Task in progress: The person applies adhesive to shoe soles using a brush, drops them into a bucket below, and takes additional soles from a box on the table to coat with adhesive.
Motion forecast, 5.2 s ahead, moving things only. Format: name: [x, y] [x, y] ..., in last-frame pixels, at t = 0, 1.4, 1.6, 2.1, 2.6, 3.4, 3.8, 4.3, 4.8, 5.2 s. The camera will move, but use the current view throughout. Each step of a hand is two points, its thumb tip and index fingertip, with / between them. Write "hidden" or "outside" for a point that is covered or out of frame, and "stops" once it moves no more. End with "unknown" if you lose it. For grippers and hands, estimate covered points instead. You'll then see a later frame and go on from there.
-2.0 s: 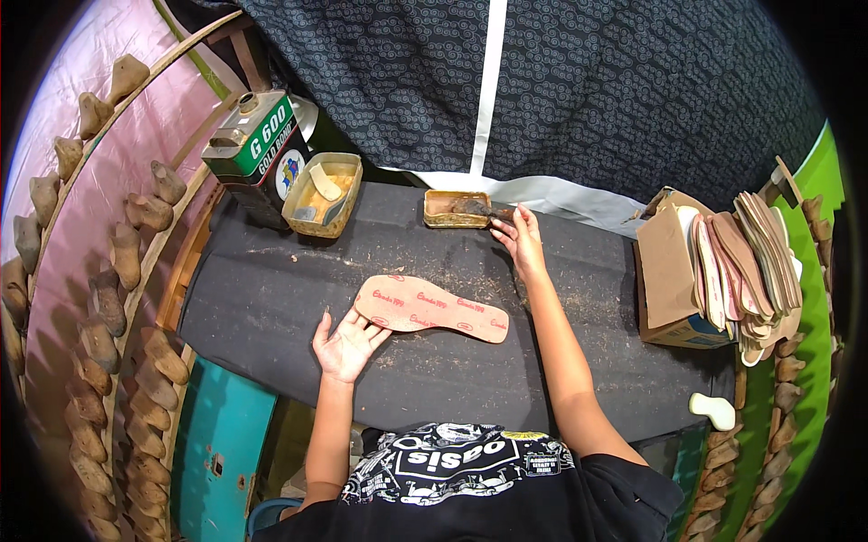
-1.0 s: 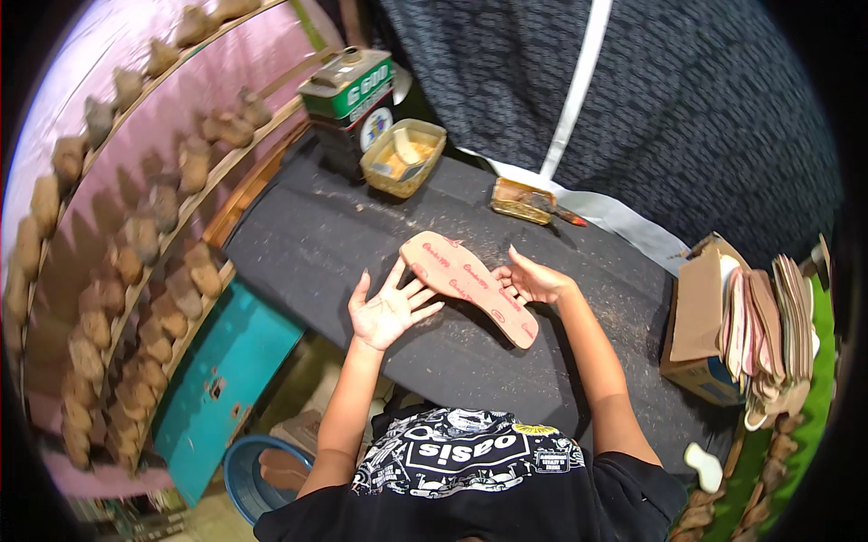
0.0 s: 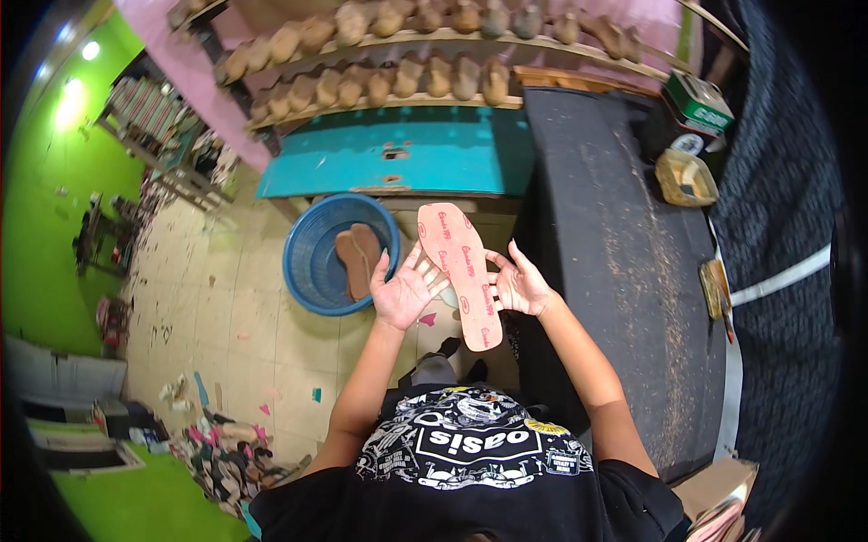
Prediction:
pink shoe sole with red print: [462, 271] [348, 246] [348, 246] [348, 246] hidden hidden hidden hidden hidden hidden
pink shoe sole with red print: hidden hidden hidden hidden hidden [711, 526] [730, 508] [752, 491] [757, 474] [748, 466]
left hand: [384, 252]/[431, 238] [330, 215]/[345, 215] [393, 198]/[411, 199] [596, 272]/[614, 284] [683, 451]/[681, 464] [692, 528]/[680, 527] [727, 490]/[716, 492] [771, 450]/[760, 458] [762, 449]/[752, 456] [733, 448]/[726, 454]
right hand: [513, 240]/[473, 255] [433, 228]/[424, 242] [488, 226]/[466, 231] [641, 386]/[630, 356] [638, 539]/[643, 524] outside outside outside outside [669, 536]/[679, 539]

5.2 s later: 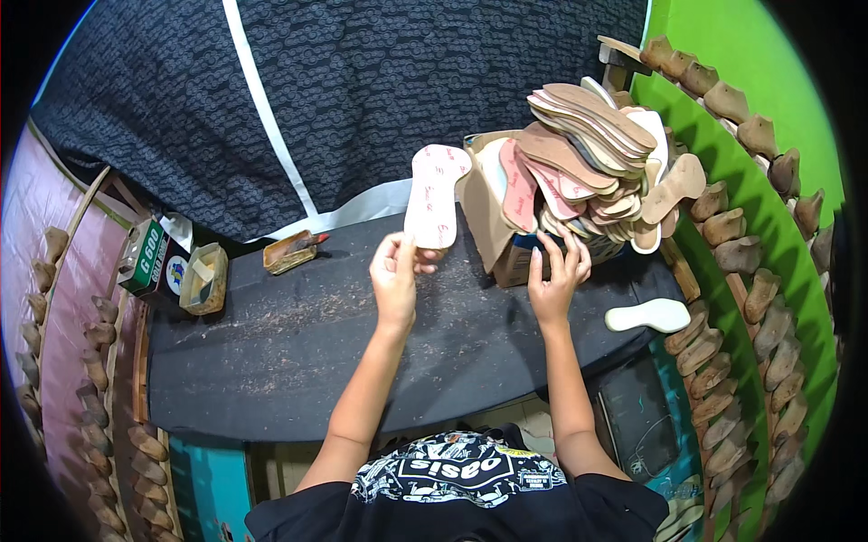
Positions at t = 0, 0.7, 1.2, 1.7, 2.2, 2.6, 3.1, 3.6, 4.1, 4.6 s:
pink shoe sole with red print: [433, 194] [319, 312] [326, 329] [337, 338] [326, 329] [324, 318] [325, 328] [325, 323] [323, 335] [329, 337]
left hand: [406, 236]/[418, 239] [337, 363]/[345, 355] [236, 318]/[266, 316] [275, 321]/[282, 337] [271, 315]/[277, 319] [263, 312]/[269, 312] [266, 312]/[272, 311] [270, 315]/[274, 315] [267, 317]/[273, 318] [275, 323]/[282, 329]
right hand: [537, 255]/[540, 238] [370, 338]/[366, 341] [387, 327]/[387, 325] [369, 291]/[380, 290] [329, 240]/[345, 234] [342, 238]/[356, 231] [336, 241]/[352, 233] [328, 240]/[335, 234] [331, 236]/[331, 231] [332, 234]/[329, 223]

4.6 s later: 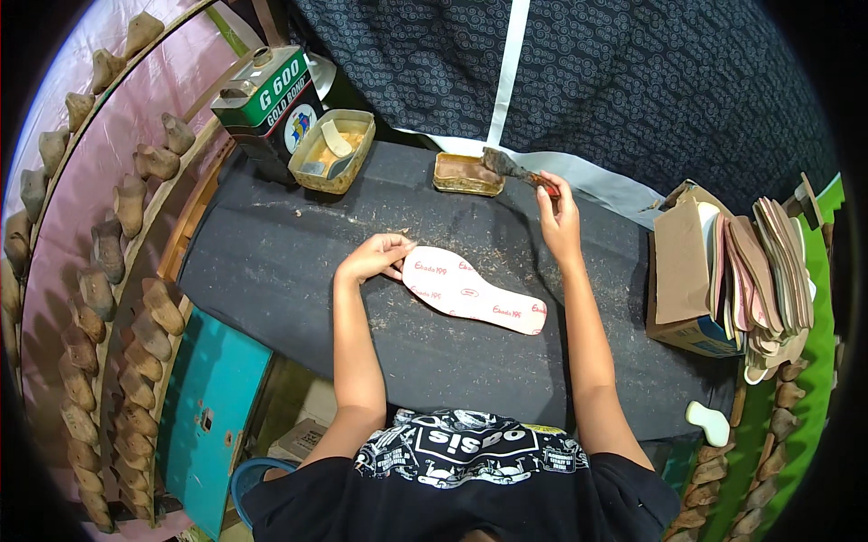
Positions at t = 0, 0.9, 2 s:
glue brush with red handle tip: [518, 172] [541, 184] [481, 308]
left hand: [413, 245]/[414, 254] [428, 257]/[432, 265] [421, 268]/[425, 261]
right hand: [542, 190]/[543, 175] [570, 200]/[571, 188] [522, 313]/[518, 301]

